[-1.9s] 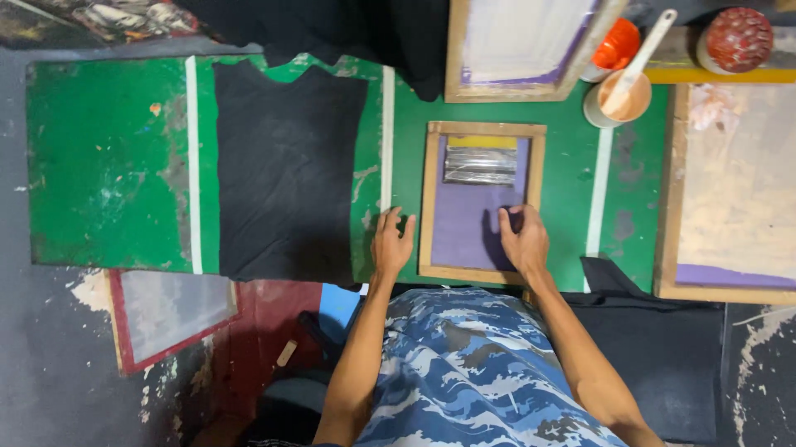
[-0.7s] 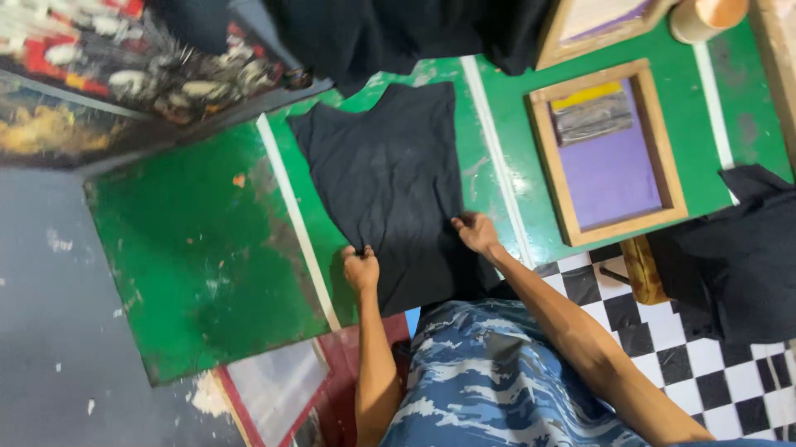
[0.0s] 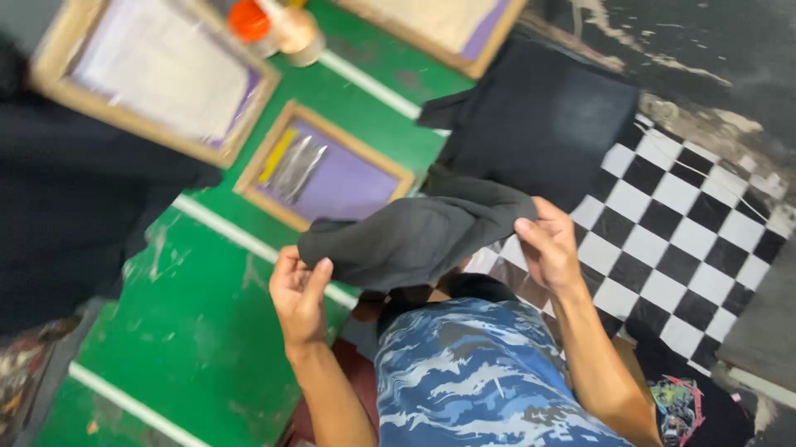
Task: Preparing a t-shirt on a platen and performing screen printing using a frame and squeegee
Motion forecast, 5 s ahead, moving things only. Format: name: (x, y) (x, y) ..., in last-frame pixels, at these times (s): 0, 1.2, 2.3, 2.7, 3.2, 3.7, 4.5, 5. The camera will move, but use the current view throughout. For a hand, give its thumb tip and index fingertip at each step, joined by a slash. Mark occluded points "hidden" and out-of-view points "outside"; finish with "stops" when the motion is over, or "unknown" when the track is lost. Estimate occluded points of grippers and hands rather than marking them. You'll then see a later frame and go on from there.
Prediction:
small black t-shirt: (413, 233) (577, 123) stops
stack of black t-shirts: (537, 124) (537, 124) (527, 156) (540, 191) (543, 197) (549, 227) outside outside
left hand: (328, 263)/(319, 252) (522, 137)/(511, 133) (500, 201)/(495, 200) (545, 218)/(534, 218) (550, 212)/(535, 212) (532, 218)/(517, 219) (358, 433)/(360, 417) outside
right hand: (517, 222)/(509, 211) (603, 151)/(598, 150) (526, 110)/(528, 102) (562, 210)/(559, 177) (641, 241)/(635, 208) (767, 296)/(776, 307) outside outside

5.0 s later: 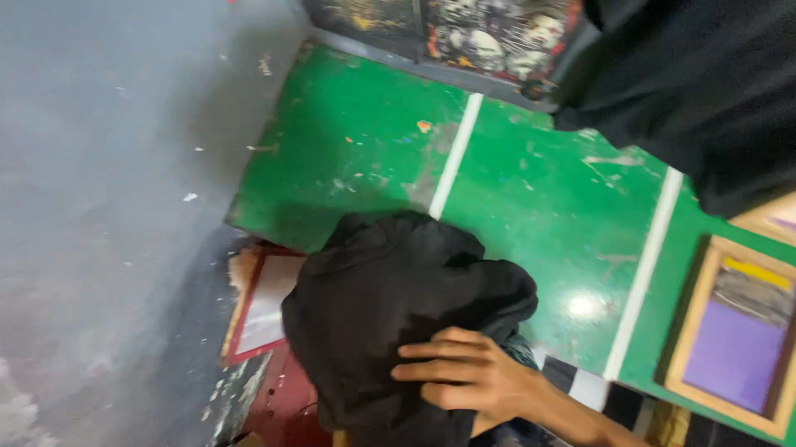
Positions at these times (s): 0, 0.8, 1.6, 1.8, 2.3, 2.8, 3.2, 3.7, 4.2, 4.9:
small black t-shirt: outside outside (326, 158) (322, 148) (410, 154) (489, 178) (487, 201) (559, 167) (525, 209) (557, 182)
stack of black t-shirts: (398, 317) (332, 166) (330, 144) stops
left hand: (384, 253)/(382, 258) (323, 173)/(311, 157) (359, 189)/(350, 184) (340, 170)/(340, 171) (446, 187)/(453, 184) (412, 156)/(416, 150) (483, 155)/(498, 153) (490, 186)/(468, 156) (515, 202)/(523, 204) (551, 177)/(562, 161)
right hand: (454, 428)/(427, 397) (360, 143)/(394, 135) (346, 202)/(366, 201) (362, 201)/(369, 206) (467, 166)/(445, 184) (696, 212)/(662, 166) (499, 208)/(478, 213) (585, 174)/(603, 165) (546, 191)/(553, 151) (561, 159)/(557, 157)

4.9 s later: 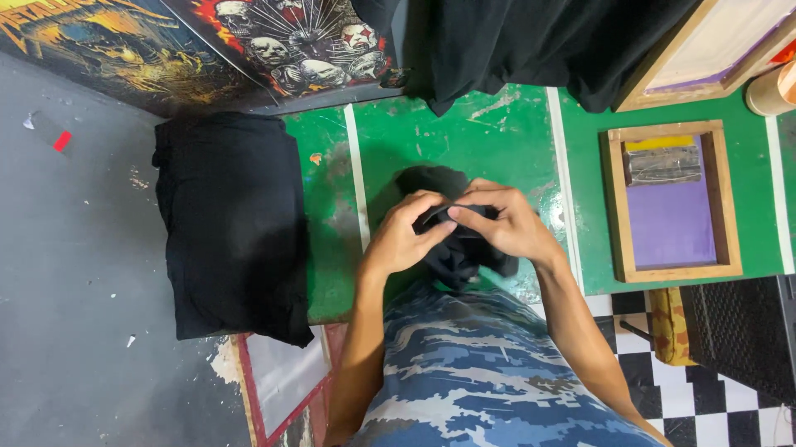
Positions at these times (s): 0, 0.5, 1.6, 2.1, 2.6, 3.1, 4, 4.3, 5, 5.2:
small black t-shirt: (458, 233) (469, 233) (456, 220) (448, 211) (452, 226) (436, 198) (457, 204) (474, 195) (458, 206) (459, 203)
left hand: (450, 226)/(453, 205) (447, 211)/(445, 202) (429, 190)/(438, 180) (436, 180)/(435, 197) (461, 202)/(454, 193) (395, 147)/(395, 136) (430, 138)/(420, 116) (459, 193)/(448, 186) (429, 194)/(427, 217) (436, 196)/(433, 212)
right hand: (450, 213)/(445, 214) (479, 198)/(473, 196) (501, 188)/(473, 155) (465, 207)/(457, 185) (457, 206)/(444, 186) (466, 215)/(455, 205) (481, 211)/(477, 205) (486, 212)/(486, 158) (500, 233)/(506, 224) (487, 219)/(483, 209)

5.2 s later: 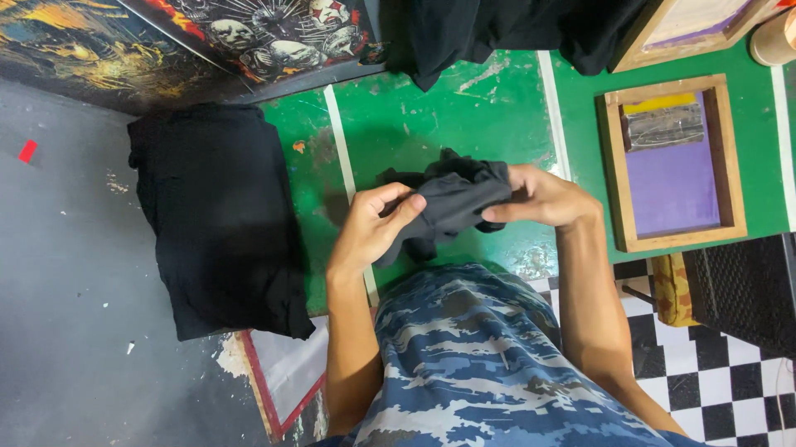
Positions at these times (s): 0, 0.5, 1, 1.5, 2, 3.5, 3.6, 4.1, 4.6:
small black t-shirt: (448, 202) (430, 197) (428, 181) (417, 179) (420, 184) (429, 167) (432, 170) (437, 181) (435, 189)
left hand: (423, 197)/(421, 214) (405, 169)/(416, 166) (375, 182)/(381, 164) (382, 171)/(362, 156) (363, 186)/(328, 159) (468, 225)/(441, 183) (457, 210)/(440, 184) (431, 220)/(436, 208) (420, 208)/(423, 216)
right hand: (479, 217)/(474, 207) (441, 199)/(444, 236) (479, 169)/(458, 164) (441, 176)/(444, 163) (468, 188)/(460, 183) (437, 206)/(448, 194) (442, 212)/(463, 194) (453, 200)/(453, 209) (450, 186)/(454, 205)

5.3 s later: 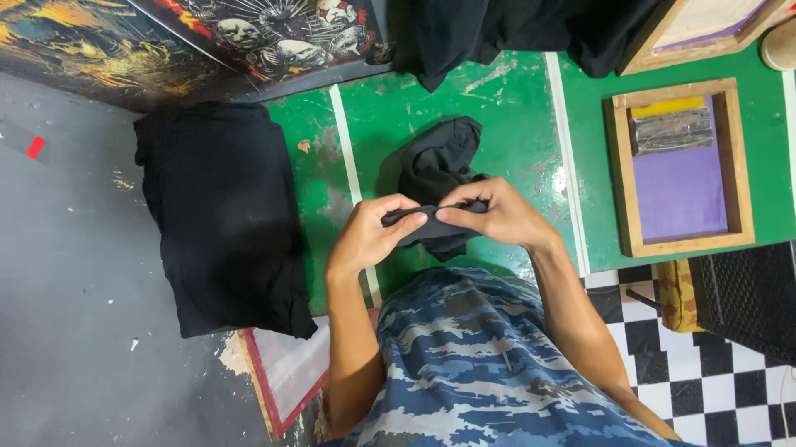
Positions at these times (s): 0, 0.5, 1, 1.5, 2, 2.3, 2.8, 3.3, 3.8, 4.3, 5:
small black t-shirt: (440, 186) (439, 192) (454, 180) (455, 177) (452, 172) (448, 175) (448, 175) (442, 182) (435, 173) (439, 174) (436, 185)
left hand: (421, 216)/(427, 214) (398, 197)/(405, 196) (426, 190)/(428, 176) (428, 193)/(439, 184) (423, 192)/(429, 185) (420, 193)/(402, 189) (411, 205)/(401, 187) (415, 196)/(396, 171) (431, 227)/(416, 167) (411, 215)/(417, 175) (422, 211)/(422, 200)
right hand: (437, 217)/(434, 214) (475, 212)/(467, 205) (438, 204)/(404, 221) (432, 193)/(396, 195) (467, 180)/(473, 181) (454, 180)/(461, 188) (487, 174)/(488, 190) (481, 177)/(493, 170) (433, 217)/(446, 183) (432, 202)/(427, 204) (461, 215)/(452, 162)

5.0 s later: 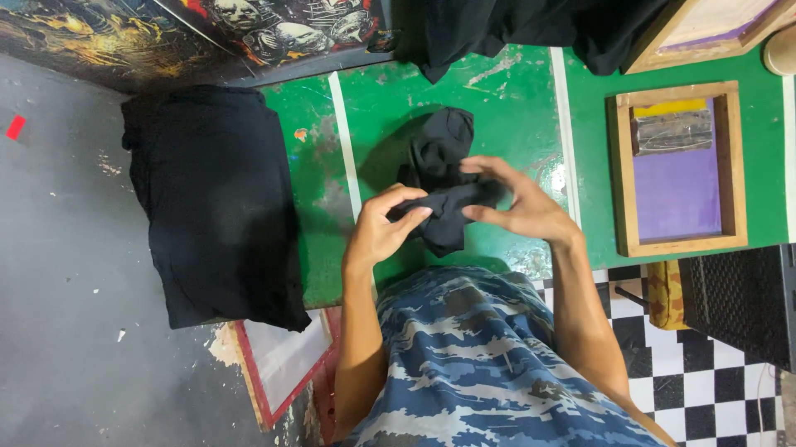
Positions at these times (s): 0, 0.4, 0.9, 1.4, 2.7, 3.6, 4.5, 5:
small black t-shirt: (444, 184) (443, 187) (437, 188) (431, 189) (427, 195) (419, 196) (424, 196) (430, 188)
left hand: (428, 209)/(429, 198) (433, 225)/(432, 213) (409, 186)/(419, 190) (406, 180)/(411, 167) (387, 193)/(390, 173) (358, 195)/(347, 161) (355, 204)/(349, 196) (401, 183)/(411, 162)
right hand: (468, 215)/(461, 160) (441, 223)/(443, 204) (444, 204)/(451, 211) (437, 204)/(448, 160) (446, 211)/(451, 153) (474, 195)/(469, 166) (509, 267)/(493, 268) (419, 205)/(418, 182)

